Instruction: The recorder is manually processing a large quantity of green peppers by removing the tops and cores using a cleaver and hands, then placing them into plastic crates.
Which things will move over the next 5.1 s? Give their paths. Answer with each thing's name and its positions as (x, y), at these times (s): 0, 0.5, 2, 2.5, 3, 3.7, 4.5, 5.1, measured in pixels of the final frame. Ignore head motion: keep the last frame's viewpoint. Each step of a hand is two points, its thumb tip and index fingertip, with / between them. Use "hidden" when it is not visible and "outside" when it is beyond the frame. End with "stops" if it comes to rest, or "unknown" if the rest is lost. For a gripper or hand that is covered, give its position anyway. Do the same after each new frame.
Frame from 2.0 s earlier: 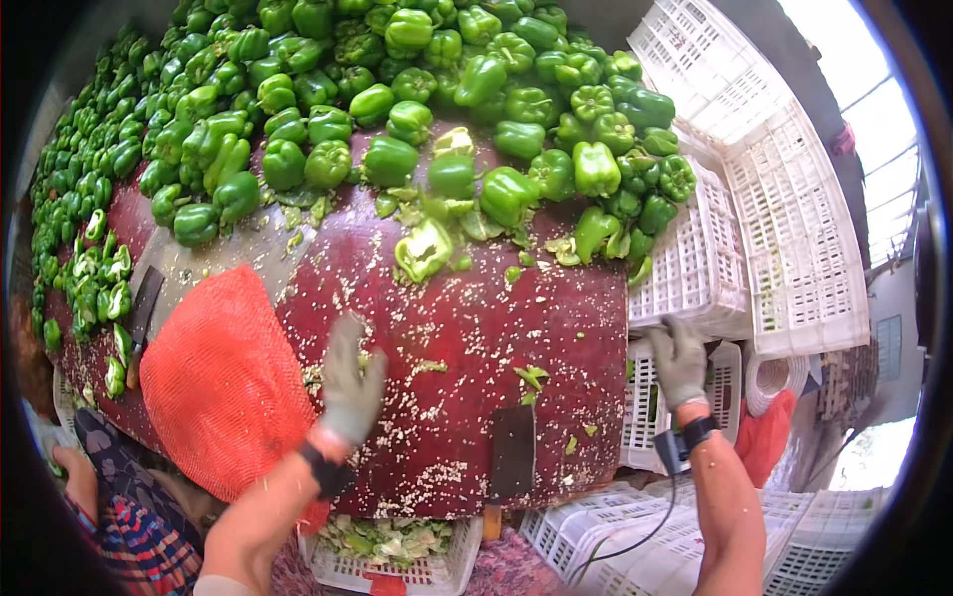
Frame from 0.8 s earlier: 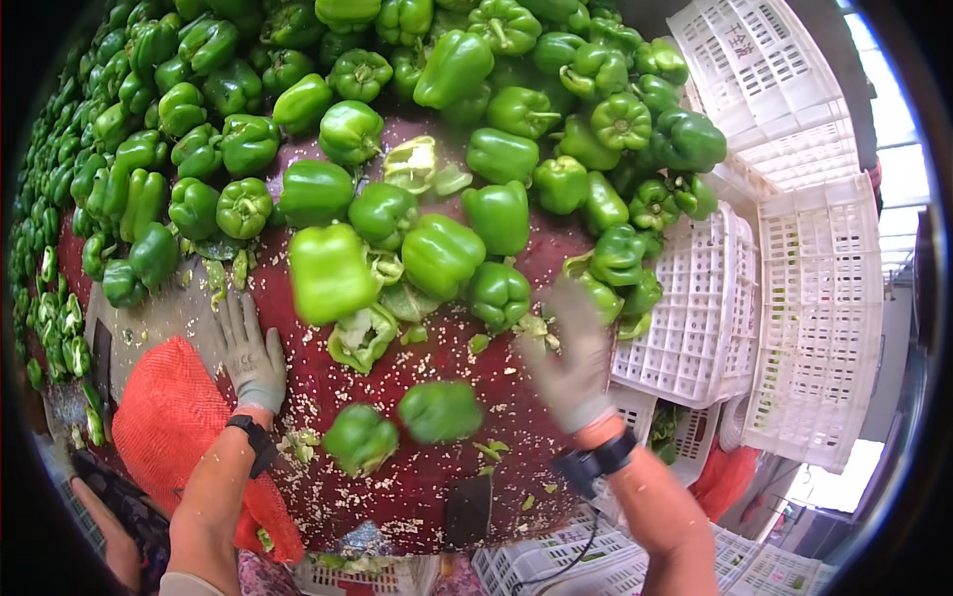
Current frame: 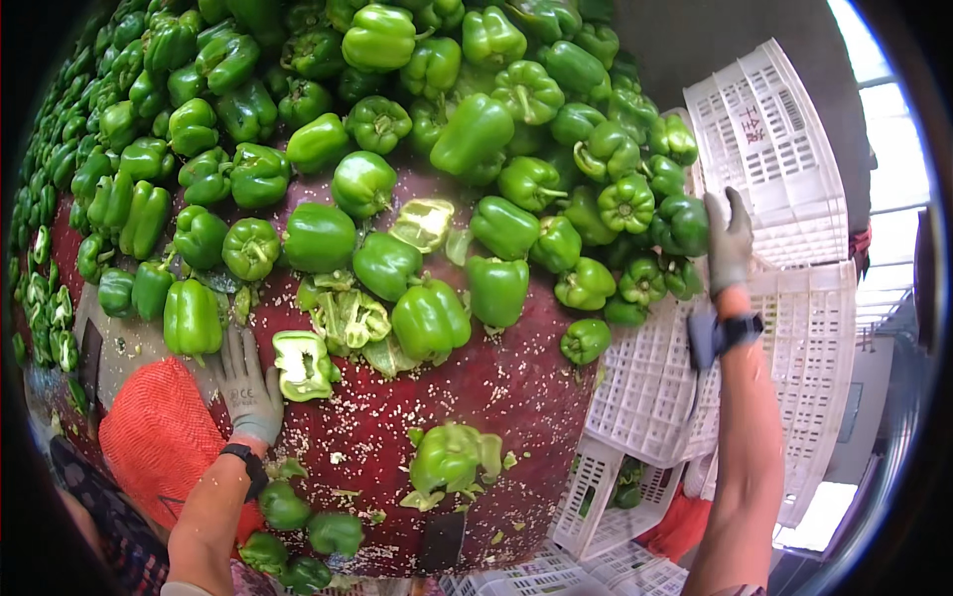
cleaver with wooden handle: (442, 539) (442, 539) (442, 539) (442, 539) (442, 539) (442, 539) (465, 569) (470, 539)
tapered green bell pepper: hidden hidden (503, 296) (411, 416) (400, 469) stops
green bell pepper: (497, 289) (497, 289) (497, 289) (343, 384) (333, 452) stops
green bell pepper: hidden hidden hidden (358, 315) (348, 374) stops
dark green bell pepper: hidden hidden (512, 377) (512, 377) (450, 373) (417, 394) stops
green bell pepper: hidden hidden hidden hidden (461, 495) (461, 495) (433, 532) (493, 531)
left hand: (266, 372)/(243, 331) (258, 382)/(234, 339) (265, 407)/(267, 394) (272, 402)/(273, 389) (259, 372)/(274, 364) (394, 540)/(406, 520) (445, 564)/(421, 502) (390, 548)/(377, 495)
right hand: (710, 199)/(727, 194) (544, 360)/(557, 319) (559, 239)/(552, 233) (382, 353)/(396, 294) (498, 384)/(522, 349) (479, 520)/(490, 499) outside/(461, 581) (463, 573)/(465, 568)

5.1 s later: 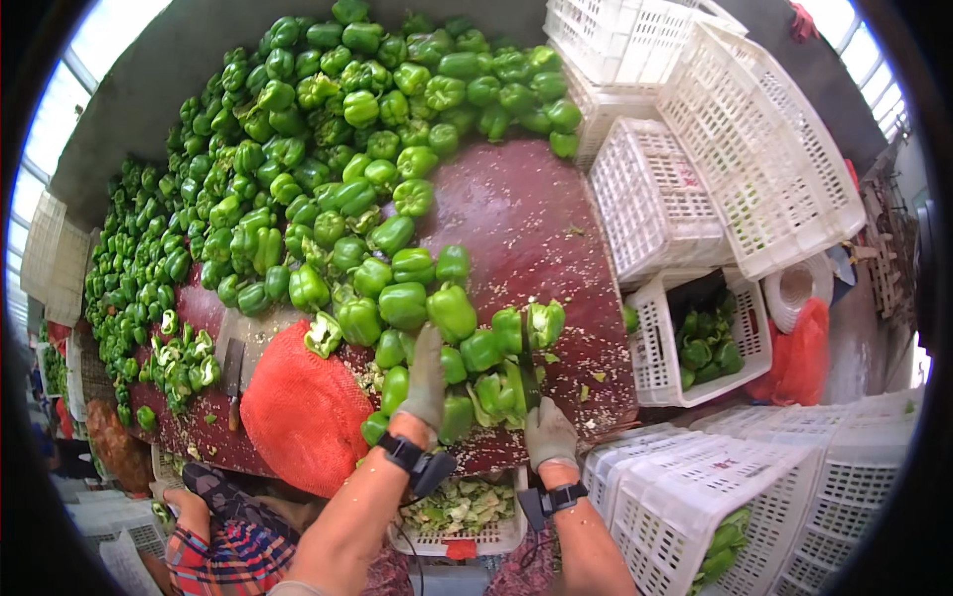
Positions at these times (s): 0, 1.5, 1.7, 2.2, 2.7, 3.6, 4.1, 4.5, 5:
cleaver with wooden handle: (529, 365) hidden hidden (585, 430) (690, 371) (578, 375) (517, 398) (518, 398) (605, 369)
green bell pepper: hidden (625, 355) (575, 356) (544, 356) (554, 348) hidden hidden hidden hidden
green bell pepper: hidden (438, 368) (438, 368) (438, 368) (438, 368) (438, 368) (438, 368) (448, 367) (491, 353)
left hand: (435, 334)/(435, 324) (615, 348)/(621, 327) (598, 382)/(601, 363) (541, 381)/(542, 331) (559, 378)/(538, 315) (476, 313)/(466, 303) (427, 378)/(403, 358) (453, 387)/(438, 341) (488, 388)/(484, 319)
right hand: (537, 408)/(543, 410) (582, 431)/(592, 427) (549, 453)/(572, 435) (568, 471)/(571, 464) (637, 435)/(642, 419) (562, 438)/(565, 426) (519, 446)/(524, 437) (520, 448)/(525, 435) (583, 444)/(583, 428)

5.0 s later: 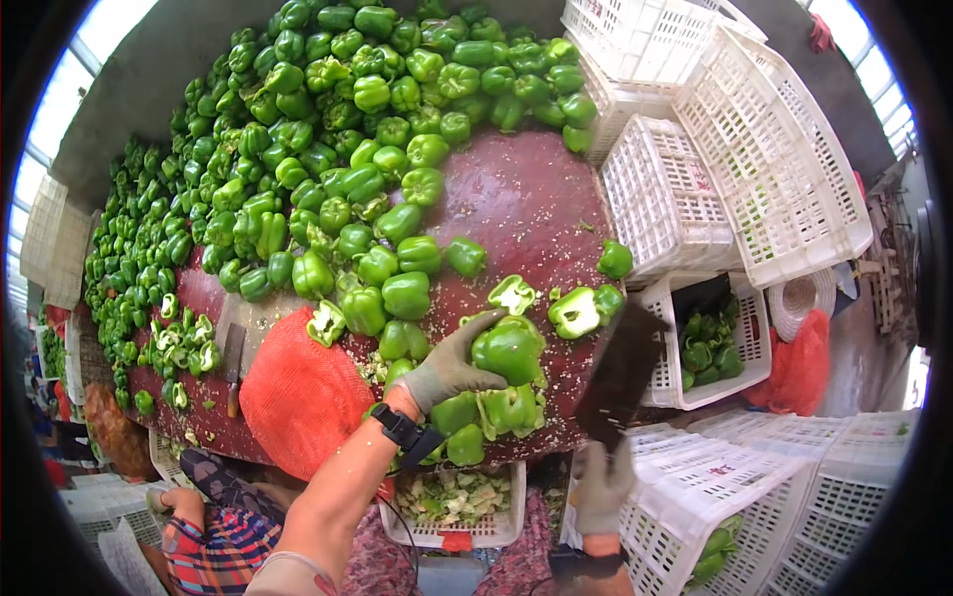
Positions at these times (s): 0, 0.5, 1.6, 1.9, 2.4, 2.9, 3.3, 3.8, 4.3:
cleaver with wooden handle: (621, 372) (539, 403) (545, 398) (561, 392) (519, 387) (534, 419) (569, 431) (506, 424) (613, 418)
green bell pepper: (403, 383) (403, 383) (417, 369) (428, 383) hidden hidden hidden hidden hidden
small dark green bell pepper: hidden (378, 411) (378, 411) (378, 411) (378, 411) (378, 411) (378, 411) (395, 401) (466, 378)
dark green bell pepper: hidden hidden (420, 440) (420, 440) (420, 440) (443, 439) (502, 396) hidden hidden
left hand: (503, 386)/(501, 314) (466, 429)/(438, 392) (437, 389)/(389, 355) (437, 387)/(418, 363) (385, 405)/(382, 394) (453, 461)/(432, 419) (477, 408)/(472, 380) (418, 405)/(380, 391) (465, 391)/(447, 350)
right hand: (594, 446)/(595, 430) (537, 452)/(542, 442) (538, 449)/(547, 441) (549, 449)/(552, 441) (523, 437)/(532, 423) (534, 468)/(536, 458) (551, 480)/(555, 459) (507, 472)/(511, 462) (538, 471)/(543, 453)

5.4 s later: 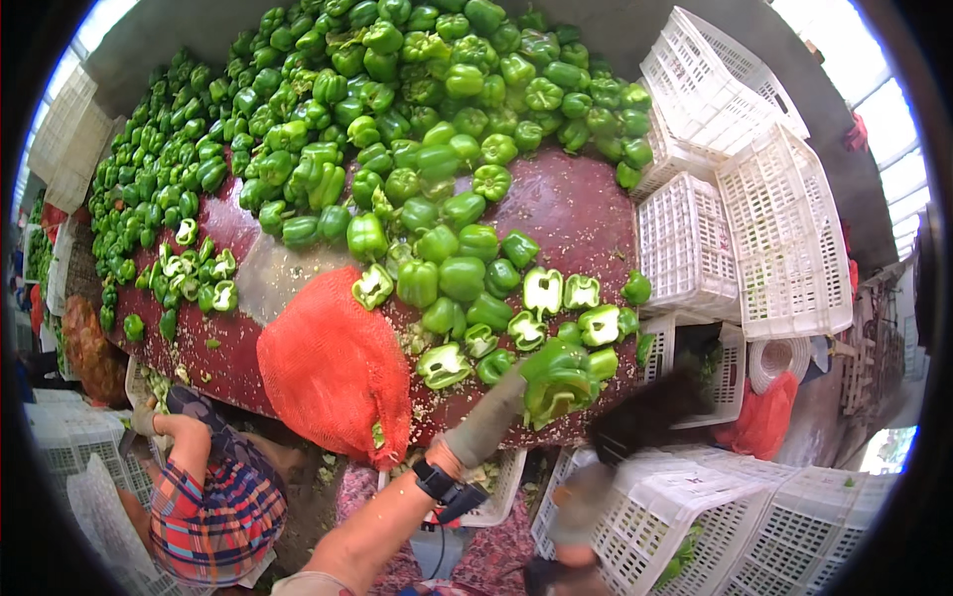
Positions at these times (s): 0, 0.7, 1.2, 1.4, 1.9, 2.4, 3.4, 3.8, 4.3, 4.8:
cleaver with wooden handle: (648, 414) (542, 407) (516, 383) (521, 402) (549, 396) (577, 400) (517, 407) (610, 371) (533, 398) (537, 413)
left hand: (510, 380)/(528, 361) (428, 291)/(397, 260) (459, 326)/(448, 308) (469, 315)/(453, 271) (468, 297)/(455, 263) (483, 276)/(452, 240) (443, 258)/(432, 216) (498, 319)/(473, 291) (478, 296)/(461, 267) (484, 269)/(455, 238)
right hand: (598, 453)/(591, 442) (532, 451)/(534, 445) (524, 427)/(531, 419) (519, 448)/(527, 438) (545, 448)/(548, 437) (560, 445)/(562, 438) (514, 452)/(519, 442) (589, 423)/(591, 416) (528, 445)/(537, 436) (531, 457)/(532, 449)

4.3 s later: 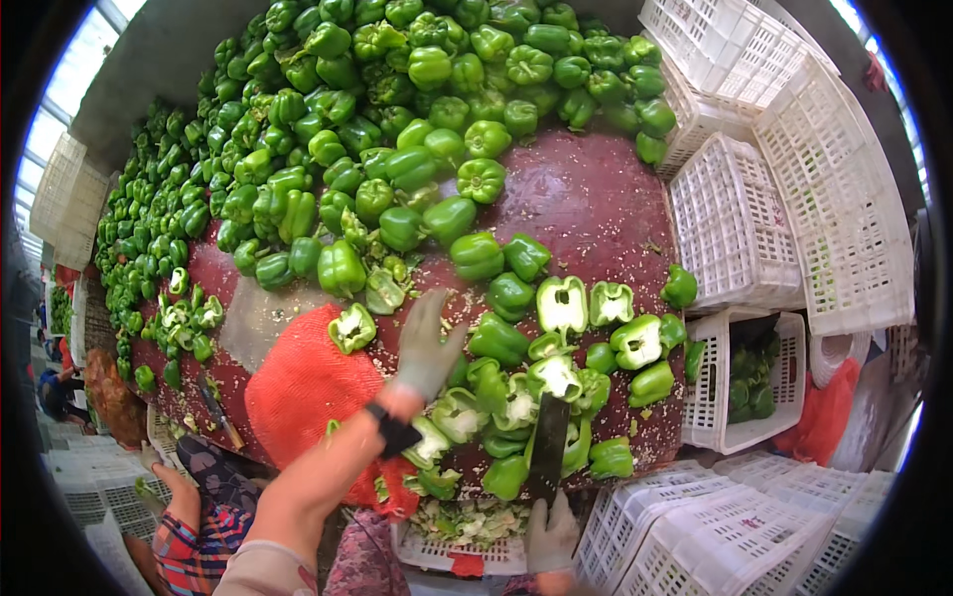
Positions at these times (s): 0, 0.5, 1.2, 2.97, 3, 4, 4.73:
cleaver with wooden handle: (548, 444) (557, 457) (540, 467) (695, 441) (634, 425) (676, 427) (509, 452)
light green bell pepper: (341, 268) (341, 268) (341, 268) (341, 268) (341, 268) (341, 268) (356, 284)
left hand: (465, 327)/(441, 292) (475, 288)/(437, 254) (525, 283)/(495, 238) (504, 389)/(487, 347) (507, 412)/(493, 365) (479, 383)/(468, 353) (367, 288)/(344, 269)
right hand: (542, 503)/(556, 489) (549, 511)/(552, 500) (532, 521)/(554, 499) (561, 496)/(576, 474) (551, 487)/(565, 465) (553, 493)/(558, 481) (505, 508)/(522, 483)

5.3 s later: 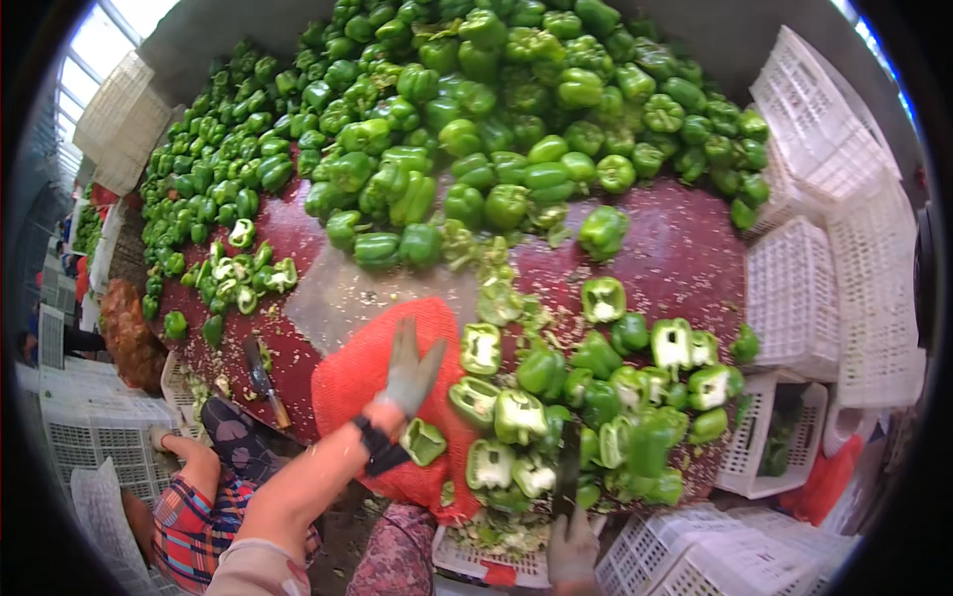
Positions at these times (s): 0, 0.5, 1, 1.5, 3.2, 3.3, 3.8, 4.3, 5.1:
cleaver with wooden handle: (567, 466) (573, 470) (569, 460) (570, 476) (611, 484) (663, 463) (591, 499) (743, 424) (702, 402)
lobed green bell pepper: (603, 232) (603, 232) (603, 232) (603, 232) (591, 259) (604, 291) hidden hidden hidden
left hand: (445, 346)/(411, 315) (433, 262)/(404, 226) (456, 396)/(426, 358) (378, 260)/(379, 226) (601, 271)/(583, 248) (610, 310)/(595, 283) (475, 536)/(466, 502) outside outside
right hand: (561, 517)/(575, 501) (562, 520)/(576, 508) (562, 514)/(570, 504) (553, 527)/(568, 512) (588, 538)/(595, 528) (619, 527)/(632, 511) (590, 547)/(593, 535) (731, 451)/(742, 438) (724, 419)/(733, 413)

